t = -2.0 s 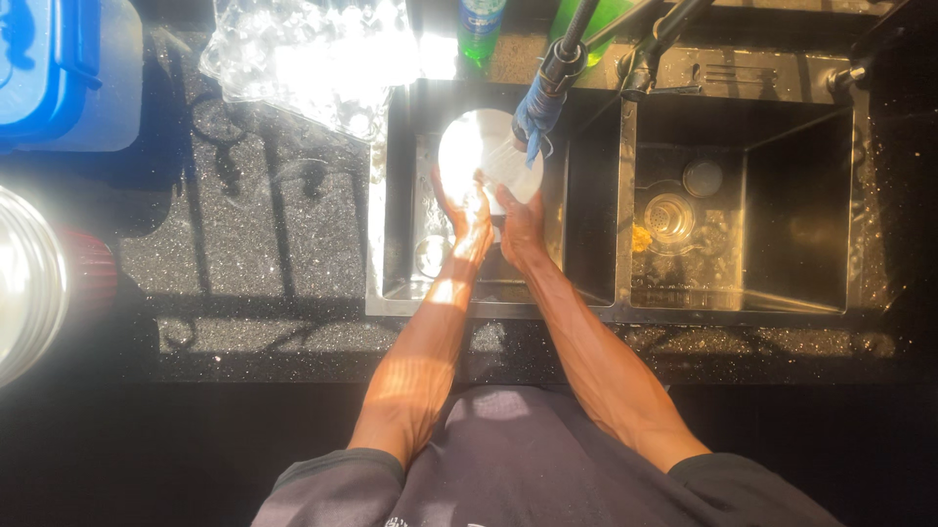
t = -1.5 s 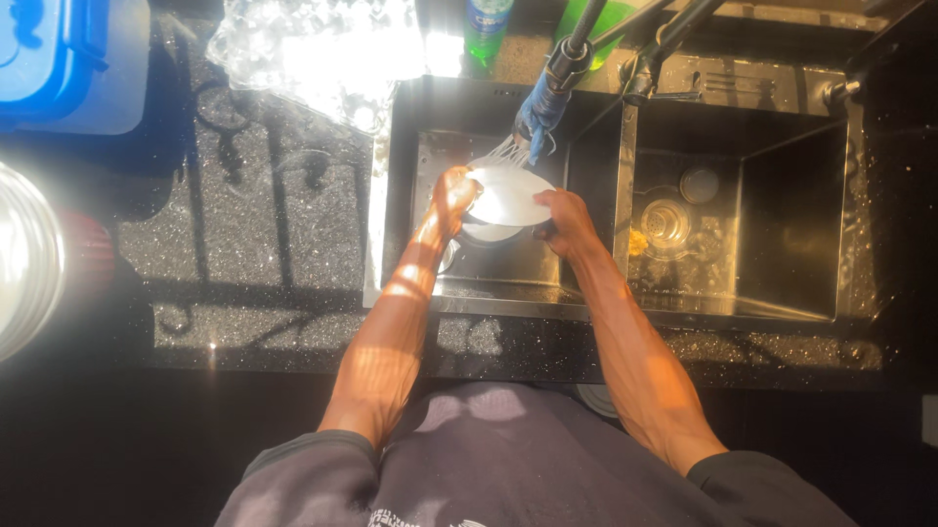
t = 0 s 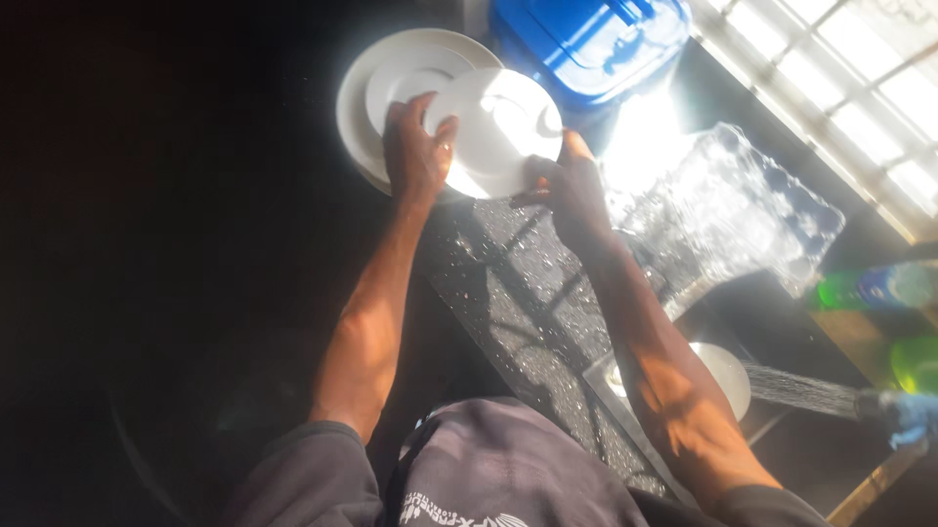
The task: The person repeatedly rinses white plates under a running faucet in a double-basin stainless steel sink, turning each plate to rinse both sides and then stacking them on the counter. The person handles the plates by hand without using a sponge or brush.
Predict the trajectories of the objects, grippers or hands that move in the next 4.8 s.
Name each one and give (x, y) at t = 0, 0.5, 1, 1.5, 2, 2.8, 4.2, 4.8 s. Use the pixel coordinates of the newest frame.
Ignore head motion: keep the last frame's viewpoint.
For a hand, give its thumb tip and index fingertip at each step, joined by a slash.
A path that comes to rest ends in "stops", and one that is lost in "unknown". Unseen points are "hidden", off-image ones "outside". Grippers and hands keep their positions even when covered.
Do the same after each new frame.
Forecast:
small white plate: (492, 133) (417, 97) stops
small white plate: (715, 382) (715, 382) (715, 382) (715, 382) (711, 391) (738, 392) (764, 403) (773, 421)
left hand: (455, 122)/(436, 98) (377, 84)/(354, 63) (378, 93)/(359, 73) (500, 133)/(496, 110) (697, 370)/(697, 356) (715, 363)/(710, 354) (738, 357)/(742, 361) (754, 431)/(752, 418)
right hand: (534, 165)/(543, 136) (456, 121)/(472, 93) (457, 121)/(476, 95) (621, 273)/(629, 254) (713, 421)/(740, 422) (754, 418)/(775, 419) (807, 440)/(796, 420) (855, 419)/(832, 394)

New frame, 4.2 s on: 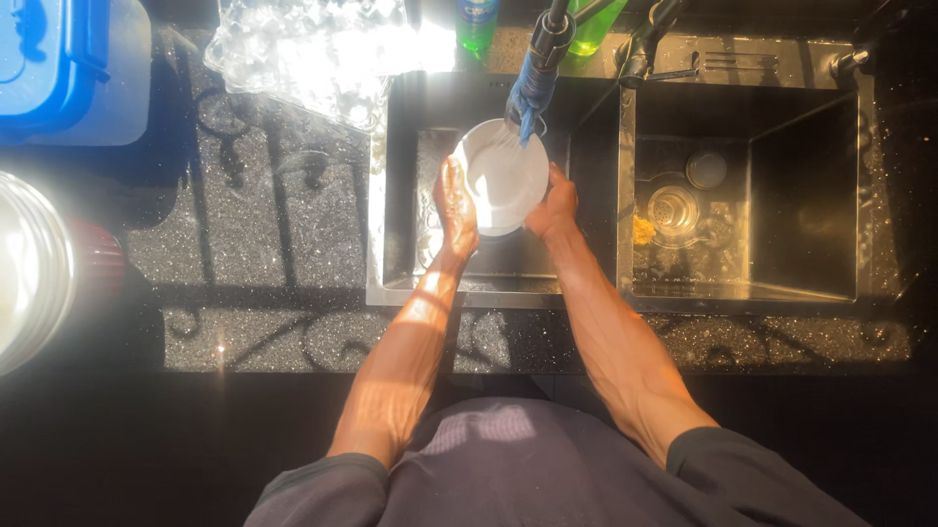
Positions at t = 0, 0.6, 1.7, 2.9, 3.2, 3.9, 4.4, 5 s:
small white plate: (498, 177) (511, 188) (480, 175) (499, 202) (502, 222) (488, 259) (470, 240) (120, 274)
left hand: (451, 165)/(461, 159) (517, 200)/(512, 186) (435, 160)/(445, 153) (493, 197)/(503, 197) (484, 212)/(480, 209) (400, 235)/(402, 233) (378, 246)/(383, 245) (4, 322)/(22, 295)
right hand: (548, 164)/(531, 156) (540, 131)/(517, 125) (496, 211)/(497, 176) (493, 192)/(505, 162) (517, 185)/(516, 167) (510, 259)/(514, 241) (482, 250)/(481, 243) (190, 250)/(198, 251)

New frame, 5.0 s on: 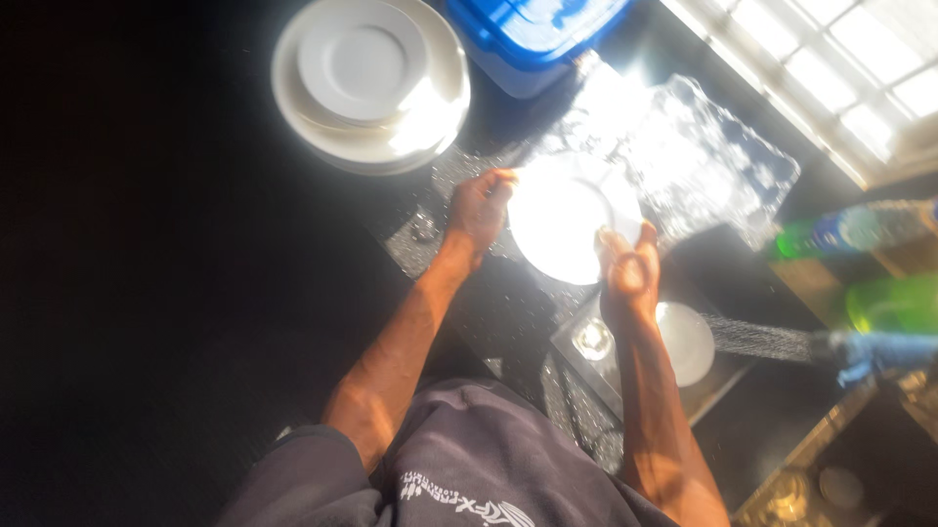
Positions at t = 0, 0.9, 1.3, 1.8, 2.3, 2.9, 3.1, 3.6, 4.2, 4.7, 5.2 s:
small white plate: (573, 218) (324, 56) (325, 60) (349, 77) (363, 62) (351, 89) (351, 89) (351, 89) hidden hidden hidden
small white plate: (680, 344) (680, 344) (680, 344) (680, 344) (680, 344) (680, 344) (617, 342) (620, 359) (616, 359) (655, 367) (652, 351)
left hand: (513, 184)/(522, 179) (256, 54)/(250, 43) (260, 59)/(255, 49) (276, 68)/(274, 61) (301, 52)/(275, 40) (592, 264)/(609, 237) (594, 312)/(603, 295) (616, 340)/(608, 327) (609, 325)/(602, 328) (646, 321)/(651, 331) (648, 314)/(659, 325)
right hand: (610, 242)/(604, 245) (372, 56)/(385, 20) (370, 56)/(384, 23) (395, 58)/(407, 46) (413, 78)/(437, 50) (596, 296)/(608, 284) (645, 354)/(653, 345) (649, 384)/(666, 375) (662, 379)/(674, 380) (645, 354)/(661, 329) (657, 359)/(670, 341)

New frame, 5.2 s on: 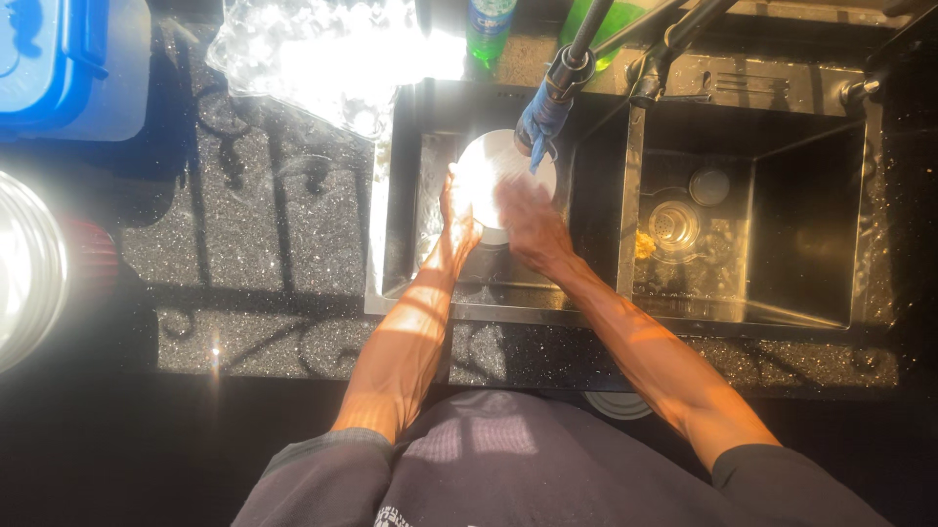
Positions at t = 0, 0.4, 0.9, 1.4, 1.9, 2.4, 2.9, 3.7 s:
small white plate: (506, 179) (507, 183) (516, 186) (523, 187) (520, 197) (502, 180) (508, 204) (555, 224)
left hand: (465, 169)/(483, 167) (458, 167)/(480, 162) (468, 171)/(487, 166) (473, 169)/(483, 164) (507, 195)/(517, 191) (480, 178)/(470, 167) (487, 187)/(475, 178) (466, 193)/(470, 194)
right hand: (497, 212)/(495, 184) (505, 213)/(503, 179) (505, 203)/(510, 162) (571, 174)/(548, 165) (529, 170)/(524, 152) (536, 186)/(510, 173) (524, 196)/(525, 185) (577, 221)/(584, 214)

